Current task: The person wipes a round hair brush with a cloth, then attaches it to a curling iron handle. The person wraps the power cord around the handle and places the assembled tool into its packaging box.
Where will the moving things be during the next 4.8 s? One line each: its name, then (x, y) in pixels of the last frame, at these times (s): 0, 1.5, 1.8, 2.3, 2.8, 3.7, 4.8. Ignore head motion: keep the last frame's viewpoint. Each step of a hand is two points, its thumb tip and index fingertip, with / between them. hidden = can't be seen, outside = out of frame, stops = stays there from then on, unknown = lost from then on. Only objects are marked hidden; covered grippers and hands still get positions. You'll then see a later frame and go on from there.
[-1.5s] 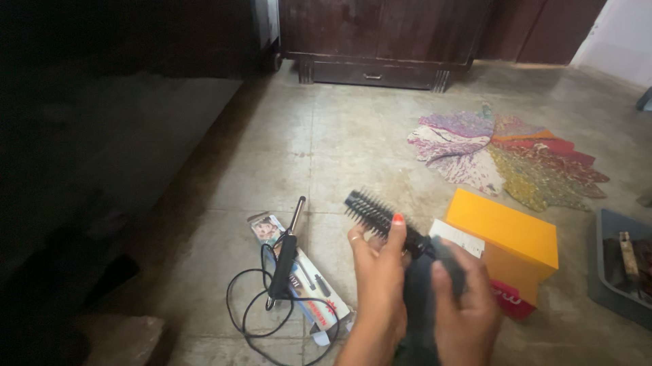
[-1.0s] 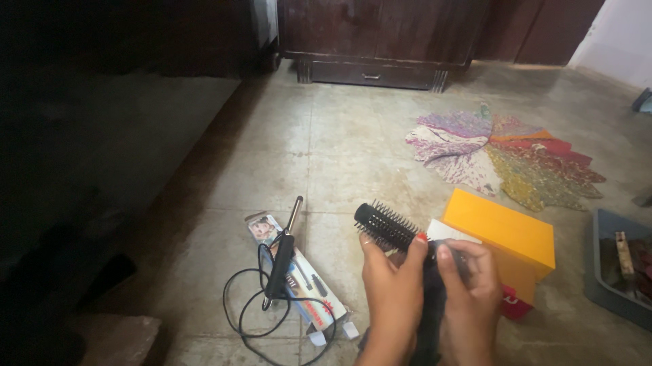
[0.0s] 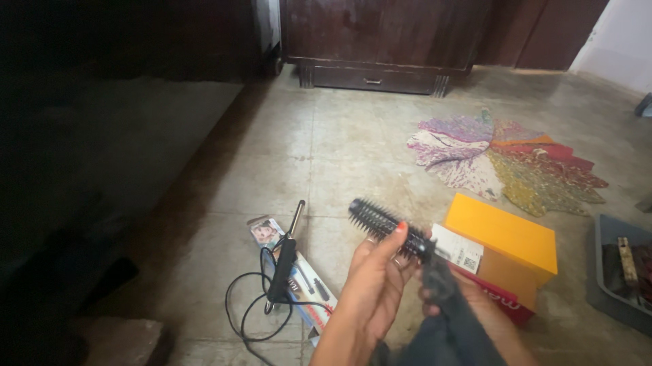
black round hair brush attachment: (389, 228) (363, 235) (390, 245) (399, 242) (396, 239) (386, 235) (375, 232)
dark grey cloth: (446, 325) (400, 298) (420, 305) (422, 329) (420, 315) (410, 314) (412, 311)
left hand: (400, 228)/(404, 228) (394, 233)/(383, 234) (421, 251)/(398, 255) (424, 256)/(396, 249) (424, 250)/(407, 240) (401, 242)/(387, 239) (394, 241)/(378, 228)
right hand: (448, 261)/(428, 254) (412, 272)/(411, 245) (437, 270)/(438, 255) (448, 258)/(432, 250) (445, 266)/(448, 252) (429, 264)/(426, 249) (440, 264)/(429, 258)

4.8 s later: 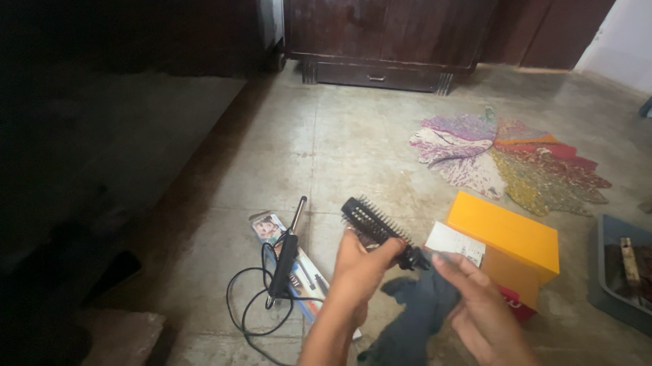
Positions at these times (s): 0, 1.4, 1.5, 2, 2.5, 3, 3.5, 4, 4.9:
black round hair brush attachment: (380, 231) (390, 233) (391, 234) (393, 239) (376, 236) (389, 232) (405, 241) (391, 227) (423, 289)
dark grey cloth: (416, 310) (419, 317) (422, 319) (412, 321) (406, 313) (407, 317) (423, 320) (426, 333) (443, 322)
left hand: (399, 240)/(384, 227) (413, 248)/(388, 227) (412, 253)/(390, 228) (413, 253)/(382, 233) (399, 243)/(367, 237) (412, 247)/(390, 236) (426, 260)/(404, 239) (412, 250)/(397, 220) (422, 316)/(424, 277)
right hand: (445, 264)/(434, 258) (434, 262)/(424, 257) (438, 265)/(425, 257) (423, 268)/(426, 255) (402, 286)/(412, 253) (415, 271)/(421, 250) (443, 262)/(427, 254) (418, 282)/(405, 287) (461, 253)/(458, 257)

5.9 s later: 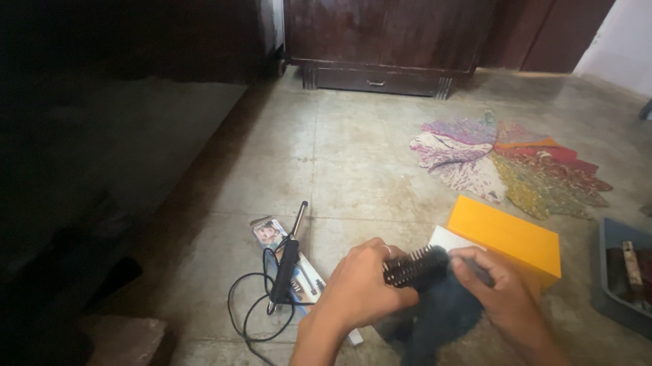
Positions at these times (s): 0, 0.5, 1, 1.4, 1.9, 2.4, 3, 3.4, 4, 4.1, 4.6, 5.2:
black round hair brush attachment: (410, 268) (412, 282) (412, 269) (414, 269) (393, 241) (397, 272) (446, 271) (456, 276) (463, 263) (457, 259) (444, 279) (461, 262)
dark grey cloth: (436, 313) (447, 318) (430, 320) (432, 309) (421, 329) (421, 329) (410, 315) (403, 316) (451, 307) (454, 307) (402, 276) (451, 271)
left hand: (412, 299)/(401, 265) (396, 273)/(427, 272) (420, 296)/(424, 261) (411, 257)/(425, 262) (396, 242)/(398, 241) (372, 242)/(360, 220) (403, 309)/(389, 282) (381, 318)/(379, 315) (439, 276)/(432, 274) (454, 287)/(440, 281) (382, 240)/(372, 240) (450, 284)/(448, 264)
right hand: (457, 267)/(448, 262) (462, 268)/(455, 264) (458, 261)/(441, 262) (460, 251)/(453, 245) (438, 265)/(428, 255) (405, 275)/(394, 257) (466, 263)/(434, 262) (478, 266)/(440, 263) (486, 269)/(472, 257) (476, 266)/(464, 251) (457, 267)/(433, 270) (482, 257)/(469, 247)

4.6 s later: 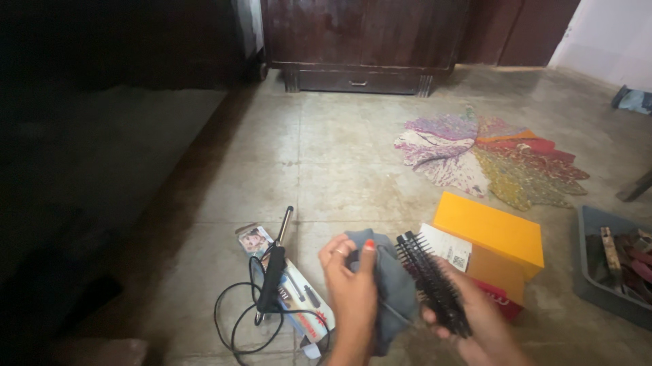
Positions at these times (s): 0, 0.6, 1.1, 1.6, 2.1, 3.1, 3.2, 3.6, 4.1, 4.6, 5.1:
black round hair brush attachment: (433, 282) (449, 264) (439, 261) (461, 255) (464, 254) (442, 270) (450, 266) (457, 260) (428, 274) (397, 279) (393, 287)
dark grey cloth: (385, 285) (434, 277) (428, 269) (445, 281) (430, 290) (368, 290) (371, 288) (435, 275) (398, 306) (418, 314) (425, 300)
left hand: (369, 245)/(359, 246) (437, 288)/(435, 267) (428, 266)/(429, 247) (461, 299)/(470, 280) (424, 279)/(431, 261) (368, 235)/(374, 219) (371, 239)/(377, 222) (446, 299)/(450, 271) (382, 254)/(382, 235) (393, 245)/(402, 249) (392, 251)/(403, 261)
right hand: (445, 269)/(422, 273) (469, 258)/(456, 248) (456, 255)/(437, 248) (486, 252)/(466, 247) (483, 247)/(449, 247) (461, 262)/(427, 265) (466, 262)/(436, 259) (475, 264)/(456, 252) (447, 267)/(422, 274) (421, 274)/(415, 263) (420, 273)/(424, 255)

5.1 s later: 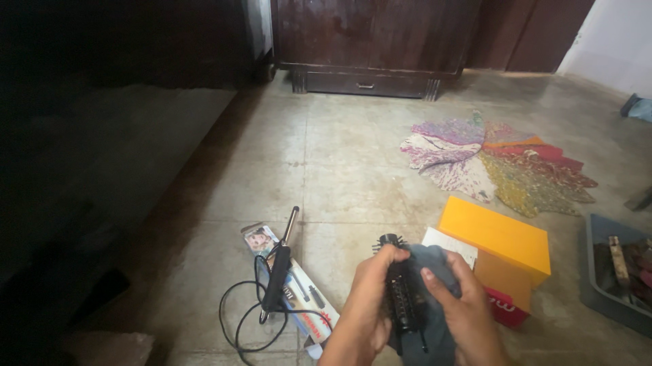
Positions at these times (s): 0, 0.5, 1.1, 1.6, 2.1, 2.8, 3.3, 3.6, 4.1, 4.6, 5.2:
black round hair brush attachment: (400, 287) (370, 289) (346, 258) (351, 252) (360, 246) (369, 260) (363, 253) (337, 244) (337, 252) (279, 234) (299, 240)
dark grey cloth: (433, 300) (444, 310) (384, 305) (402, 293) (399, 306) (408, 310) (415, 336) (399, 304) (394, 317) (394, 292) (374, 212)
left hand: (400, 252)/(410, 261) (378, 249)/(392, 260) (339, 224)/(320, 225) (348, 228)/(328, 222) (365, 225)/(351, 218) (381, 234)/(349, 229) (378, 236)/(342, 222) (349, 222)/(307, 220) (346, 236)/(305, 228) (283, 215)/(245, 219) (302, 223)/(263, 225)
right hand: (426, 274)/(431, 256) (458, 266)/(462, 245) (372, 307)/(383, 270) (377, 300)/(404, 265) (379, 304)/(383, 275) (394, 294)/(407, 272) (391, 310)/(385, 279) (411, 271)/(409, 253) (386, 286)/(399, 277) (415, 257)/(437, 234) (379, 212)/(403, 181)

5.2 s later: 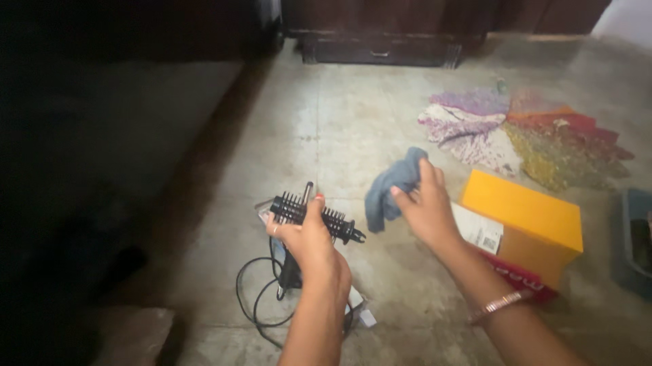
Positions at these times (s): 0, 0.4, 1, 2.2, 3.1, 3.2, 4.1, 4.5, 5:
black round hair brush attachment: (314, 219) (335, 217) (352, 220) (391, 225) (455, 218) (480, 221) (514, 225) (502, 237) (502, 235)
dark grey cloth: (393, 189) (380, 239) (413, 239) stops
corded curling iron: (290, 266) (290, 266) (290, 266) (299, 227) (386, 224) (404, 235) (412, 240) stops
left hand: (317, 201)/(277, 204) (343, 203)/(314, 197) (359, 208)/(342, 201) (301, 234)/(294, 224) (371, 255)/(368, 213) (384, 268)/(392, 221) (364, 272)/(398, 242) (367, 270)/(404, 247) (365, 268)/(403, 245)
right hand: (395, 192)/(421, 159) (385, 272)/(382, 249) (374, 240)/(368, 230) (408, 240)/(409, 230) (485, 225)/(491, 216) (518, 228)/(523, 223) (563, 228)/(559, 224) (547, 232)/(545, 227) (546, 234)/(546, 227)

